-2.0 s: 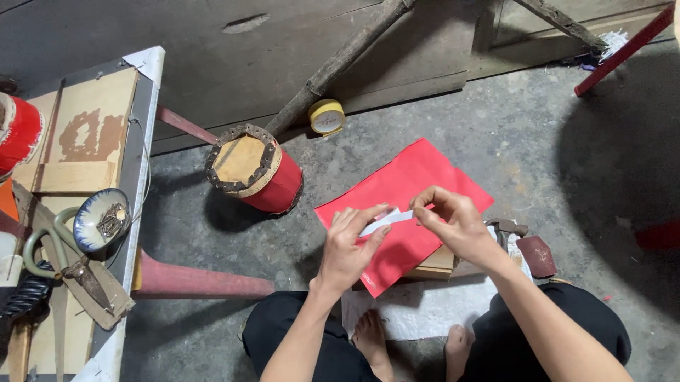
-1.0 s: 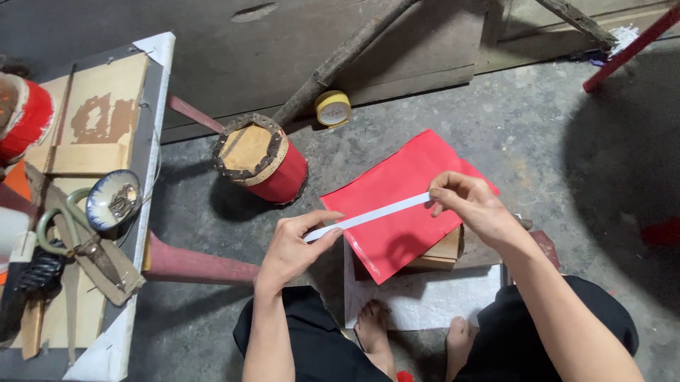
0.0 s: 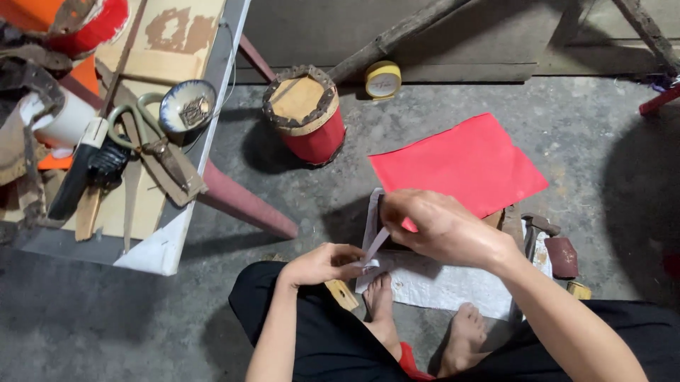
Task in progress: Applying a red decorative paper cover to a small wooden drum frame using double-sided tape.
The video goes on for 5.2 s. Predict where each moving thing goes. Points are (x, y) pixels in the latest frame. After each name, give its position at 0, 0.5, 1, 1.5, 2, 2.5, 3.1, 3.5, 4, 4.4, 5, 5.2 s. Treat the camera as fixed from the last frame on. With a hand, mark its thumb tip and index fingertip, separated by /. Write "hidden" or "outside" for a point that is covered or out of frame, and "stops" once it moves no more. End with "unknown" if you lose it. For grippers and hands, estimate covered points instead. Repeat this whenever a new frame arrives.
white double-sided tape roll: (359, 263) (357, 264) (371, 289) (374, 289) (382, 250) (363, 223) (384, 200) (387, 210) (419, 185) (412, 217) hidden hidden
red paper sheet: (457, 172) (457, 172) (457, 172) (457, 172) (457, 172) (448, 186) (453, 147) stops
left hand: (357, 270)/(364, 260) (365, 262)/(368, 264) (364, 298)/(377, 282) (376, 291)/(381, 282) (376, 222)/(374, 226) (343, 193)/(344, 195) (339, 185)/(340, 185) (375, 178)/(377, 174) (396, 189)/(399, 183) (410, 213)/(415, 205) (439, 246)/(444, 241) (439, 252)/(446, 249)
right hand: (398, 232)/(394, 224) (457, 252)/(452, 255) (405, 295)/(406, 282) (388, 291)/(389, 281) (458, 225)/(450, 218) (442, 231)/(424, 237) (526, 220)/(523, 210) (520, 164)/(515, 162) (506, 153)/(500, 153) (482, 196)/(471, 190) (456, 242)/(452, 238) (461, 251)/(455, 248)

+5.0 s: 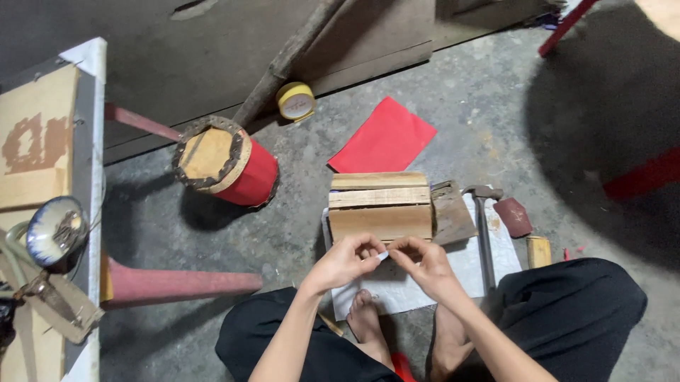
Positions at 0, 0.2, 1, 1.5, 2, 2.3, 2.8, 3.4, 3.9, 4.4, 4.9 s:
white double-sided tape roll: hidden hidden (338, 266) (340, 257) (338, 254) (336, 262) (338, 274) (318, 340) (334, 326) (354, 333) (376, 326)
left hand: (377, 264)/(381, 256) (380, 268)/(387, 262) (335, 250)/(336, 246) (339, 244)/(341, 243) (342, 244)/(344, 243) (335, 247)/(336, 245) (334, 265)/(336, 263) (304, 282)/(309, 273) (253, 340)/(261, 329) (306, 290)/(308, 282) (303, 246)/(306, 233)
right hand: (392, 254)/(389, 250) (400, 261)/(395, 258) (432, 234)/(446, 215) (426, 240)/(434, 217) (424, 242)/(439, 217) (428, 240)/(443, 216) (363, 290)/(371, 245) (346, 337)/(330, 307) (358, 305)/(348, 297) (355, 309)/(345, 301) (374, 299)/(360, 301)

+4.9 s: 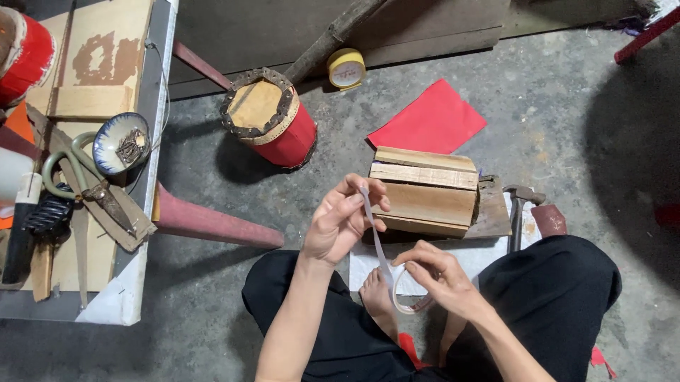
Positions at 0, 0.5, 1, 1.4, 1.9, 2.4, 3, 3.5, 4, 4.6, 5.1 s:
white double-sided tape roll: (413, 290) (427, 307) (427, 311) (528, 271) (549, 262) (538, 277) (562, 228) (594, 223) (557, 226) (545, 231) (508, 234)
red paper sheet: (429, 121) (429, 121) (429, 121) (429, 121) (414, 152) (408, 157) (410, 151) (468, 13) outside (405, 169) (397, 184)
left hand: (358, 199)/(363, 186) (407, 173)/(412, 163) (406, 177)/(403, 173) (437, 135)/(439, 143) (372, 157)/(368, 155) (362, 156)/(350, 155) (366, 139)/(364, 141) outside outside (340, 128)/(331, 127) (343, 155)/(322, 145)
right hand: (409, 267)/(395, 267) (407, 291)/(401, 284) (406, 285)/(401, 288) (531, 228)/(520, 251) (540, 262)/(528, 262) (539, 271)/(519, 272) (566, 224)/(555, 231) (616, 187)/(606, 201) (581, 194)/(569, 200) (556, 188)/(545, 201) (504, 202)/(519, 218)

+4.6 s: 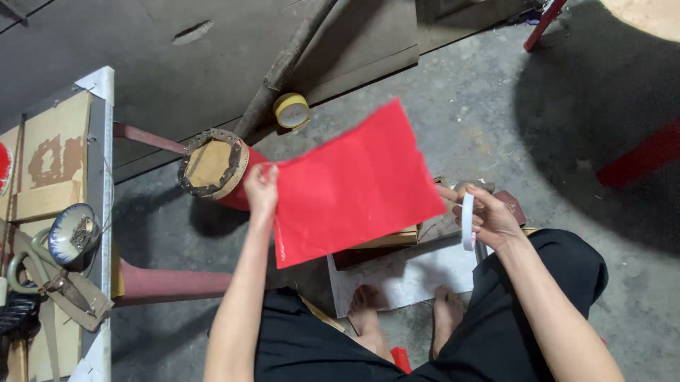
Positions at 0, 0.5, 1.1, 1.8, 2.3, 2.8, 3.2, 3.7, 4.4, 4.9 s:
white double-sided tape roll: (467, 222) (446, 231) (442, 231) (507, 204) (387, 149) (432, 210) (426, 232) (422, 238) (425, 242) (426, 245)
red paper sheet: (353, 189) (352, 203) (350, 205) (366, 207) (357, 171) (372, 191) (365, 188) stops
left hand: (278, 166)/(271, 167) (291, 189)/(272, 183) (286, 218)/(267, 189) (258, 242)/(257, 222) (359, 234)/(358, 234) (375, 226)/(376, 227) (369, 220)/(372, 225) (371, 216)/(372, 220) (373, 229)/(376, 236) (373, 233)/(374, 242)
right hand: (467, 182)/(461, 195) (436, 202)/(452, 214) (433, 202)/(447, 216) (527, 143)/(504, 157) (391, 103)/(381, 118) (433, 174)/(437, 191) (420, 199)/(430, 216) (415, 217)/(415, 218) (421, 223)/(421, 224) (420, 225)/(421, 225)

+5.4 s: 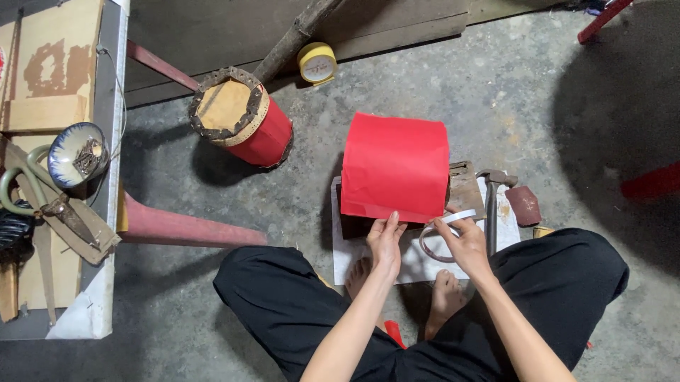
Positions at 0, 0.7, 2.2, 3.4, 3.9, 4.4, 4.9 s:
white double-sided tape roll: (443, 239) (441, 225) (433, 204) (435, 210) (460, 218) (449, 230) (444, 230)
red paper sheet: (394, 168) (393, 164) (392, 150) (395, 163) (394, 166) (394, 172) (392, 174)
bare wooden slat drum frame: (386, 223) (386, 223) (385, 187) (392, 192) (394, 198) (394, 208) (394, 208)
left hand: (395, 212)/(393, 218) (395, 206)/(394, 209) (345, 166)/(340, 156) (347, 179)/(343, 169) (348, 181)/(340, 170) (350, 191)/(342, 181) (348, 194)/(340, 183)
right hand: (434, 223)/(434, 222) (427, 211)/(430, 213) (423, 184)/(427, 188) (427, 192)/(431, 196) (455, 195)/(457, 197) (451, 211)/(448, 210) (443, 216)/(436, 211)

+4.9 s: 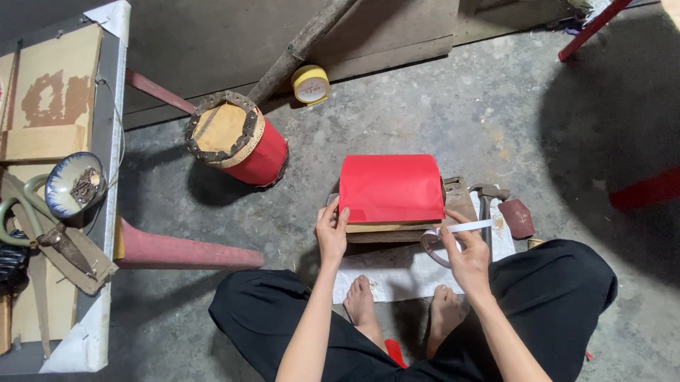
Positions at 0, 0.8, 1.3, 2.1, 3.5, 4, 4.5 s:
white double-sided tape roll: (443, 245) (445, 243) (384, 244) (365, 234) (355, 240) stops
left hand: (348, 209)/(340, 198) (350, 215)/(349, 208) (348, 217)/(353, 212) (350, 236)/(358, 211) (348, 225)/(360, 211) stops
right hand: (442, 230)/(435, 226) (443, 228)/(435, 223) (391, 228)/(390, 244) (371, 240)/(370, 229) (395, 263)/(402, 233) (422, 239)/(426, 225) (412, 241)/(413, 222)

